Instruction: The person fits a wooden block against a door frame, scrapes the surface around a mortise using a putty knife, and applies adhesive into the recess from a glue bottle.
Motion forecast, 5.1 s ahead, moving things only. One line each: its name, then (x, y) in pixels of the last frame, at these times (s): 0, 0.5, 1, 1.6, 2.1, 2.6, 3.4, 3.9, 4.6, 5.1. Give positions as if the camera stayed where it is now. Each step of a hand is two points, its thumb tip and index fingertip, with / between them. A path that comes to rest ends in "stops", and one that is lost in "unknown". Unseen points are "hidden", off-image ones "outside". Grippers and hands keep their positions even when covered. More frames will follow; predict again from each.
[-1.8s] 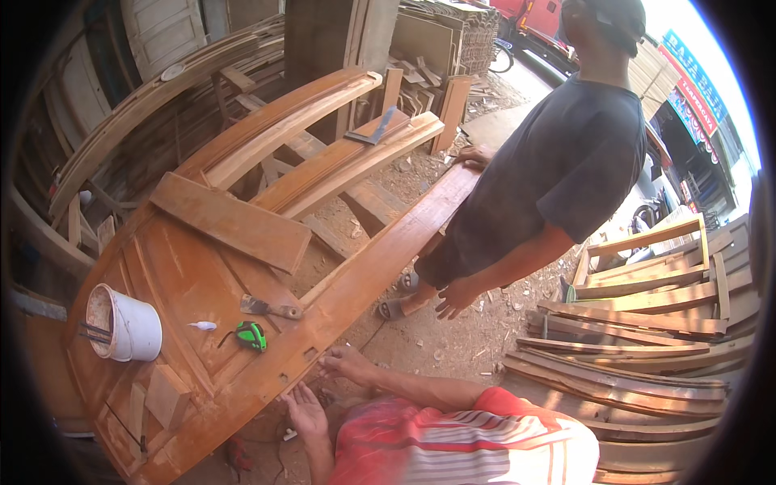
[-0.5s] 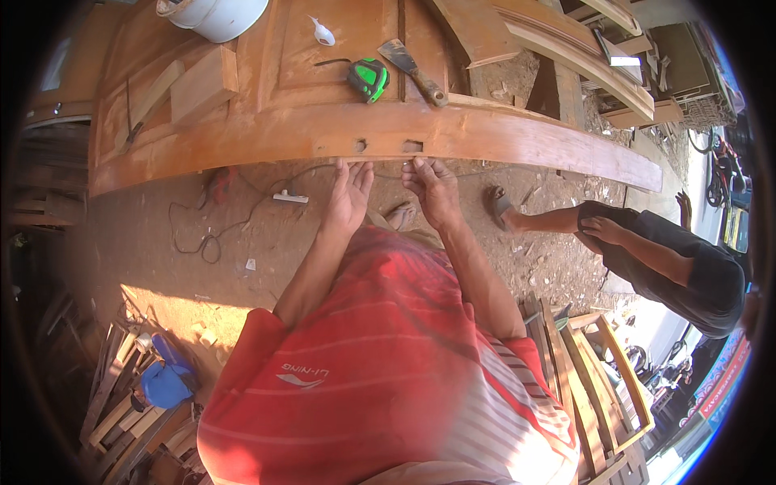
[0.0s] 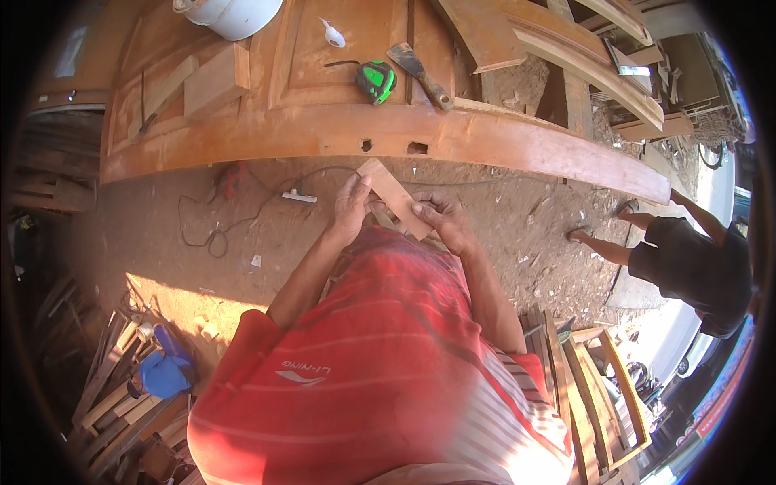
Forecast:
small flat wooden block: (395, 198) (375, 195) (376, 200) (371, 199) (373, 199) (374, 196) hidden hidden hidden hidden
left hand: (368, 175)/(376, 174) (369, 170)/(381, 167) (373, 161)/(383, 162) (359, 154)/(377, 162) (358, 154)/(378, 163) (357, 150)/(381, 162) (384, 175)/(378, 166) (382, 159)/(397, 164) (381, 162)/(398, 168) (377, 155)/(397, 161)
right hand: (416, 203)/(412, 203) (382, 199)/(380, 198) (382, 210)/(385, 206) (422, 183)/(421, 182) (418, 168)/(422, 164) (418, 167)/(422, 162) outside (228, 3)/outside (236, 4)/outside outside

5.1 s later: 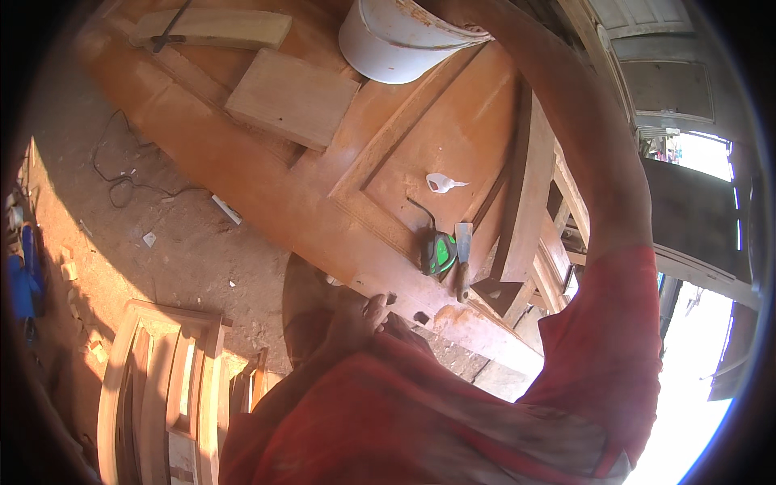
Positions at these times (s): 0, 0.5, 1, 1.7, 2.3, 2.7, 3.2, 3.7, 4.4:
long dark-handled metal tool: (444, 7) (444, 7) (444, 7) (444, 7) (467, 0) (546, 40) hidden hidden (499, 12)
left hand: (384, 293)/(390, 299) (378, 290)/(368, 290) (383, 287)/(371, 308) (383, 293)/(380, 301) (383, 294)/(379, 300) (377, 294)/(375, 300) (380, 298)/(373, 296) (382, 296)/(374, 307) (382, 298)/(377, 300)
right hand: (405, 26)/(408, 18) (423, 24)/(421, 10) (441, 69)/(441, 51) (443, 56)/(433, 55) (419, 7)/(410, 14) (520, 11)/(502, 16) (447, 5)/outside outside (390, 68)/(383, 65)

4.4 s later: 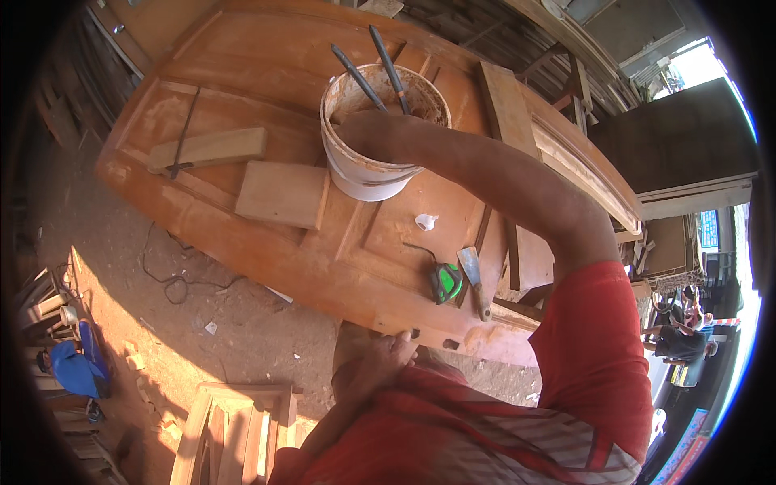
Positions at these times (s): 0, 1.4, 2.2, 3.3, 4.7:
left hand: (412, 338)/(413, 341) (411, 338)/(415, 340) (392, 323)/(403, 332) (399, 318)/(408, 330) (412, 330)/(414, 337)
right hand: (352, 148)/(351, 145) (371, 175)/(376, 174) (462, 277)/(447, 272) (420, 324)/(419, 320) (422, 328)/(419, 323)

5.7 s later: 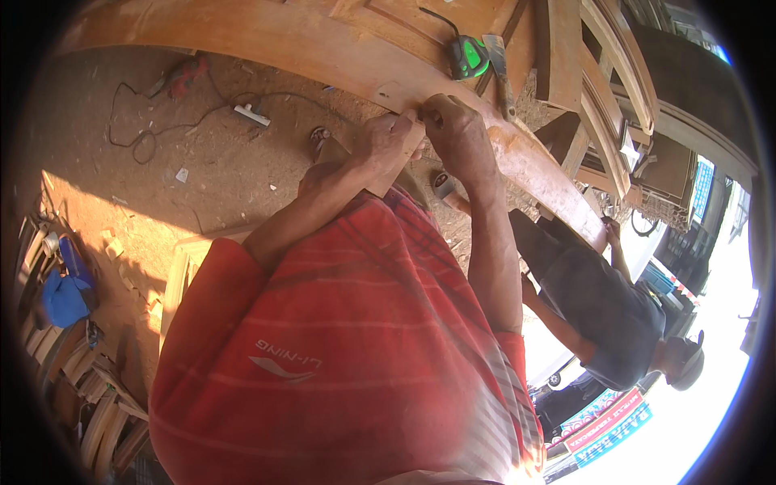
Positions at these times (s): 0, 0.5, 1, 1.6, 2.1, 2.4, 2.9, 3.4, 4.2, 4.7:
small flat wooden block: (395, 166) (395, 163) (385, 175) (385, 169) (379, 173) (381, 161) (388, 158) stops
putty knife with wooden handle: (501, 75) (501, 75) (501, 75) (501, 75) (501, 75) (501, 75) (520, 83) (528, 176) (464, 127) (465, 128)
left hand: (418, 116)/(414, 149) (413, 114)/(414, 143) (412, 112)/(404, 133) (411, 113)/(401, 129) (408, 112)/(398, 130) (391, 115)/(390, 128) (406, 112)/(407, 135) (407, 117)/(409, 139) (408, 122)/(405, 137) (411, 124)/(408, 141)
right hand: (432, 115)/(427, 111) (433, 142)/(447, 118) (407, 145)/(437, 110) (410, 146)/(444, 114) (396, 148)/(426, 111) (420, 141)/(452, 112) (516, 101)/(524, 82) (532, 194)/(534, 175) (479, 146)/(473, 121) (477, 151)/(475, 127)

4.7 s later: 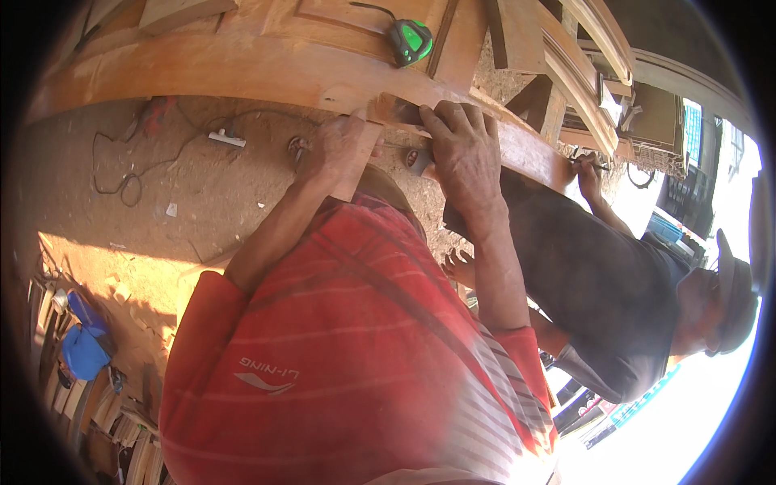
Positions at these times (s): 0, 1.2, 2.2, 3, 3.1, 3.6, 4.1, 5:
small flat wooden block: (355, 162) (320, 160) (305, 163) (304, 157) (305, 156) (305, 150) stops
putty knife with wooden handle: (417, 115) (470, 111) (470, 113) (468, 114) (470, 113) (464, 113) stops
left hand: (368, 121)/(371, 138) (319, 108)/(329, 121) (303, 106)/(309, 123) (306, 107)/(311, 122) stops
right hand: (437, 136)/(430, 111) (451, 137)/(467, 116) (459, 136)/(471, 117) (455, 130)/(467, 115) (455, 129)/(468, 115) (454, 128)/(459, 118) (448, 129)/(457, 115) (445, 129)/(459, 114)

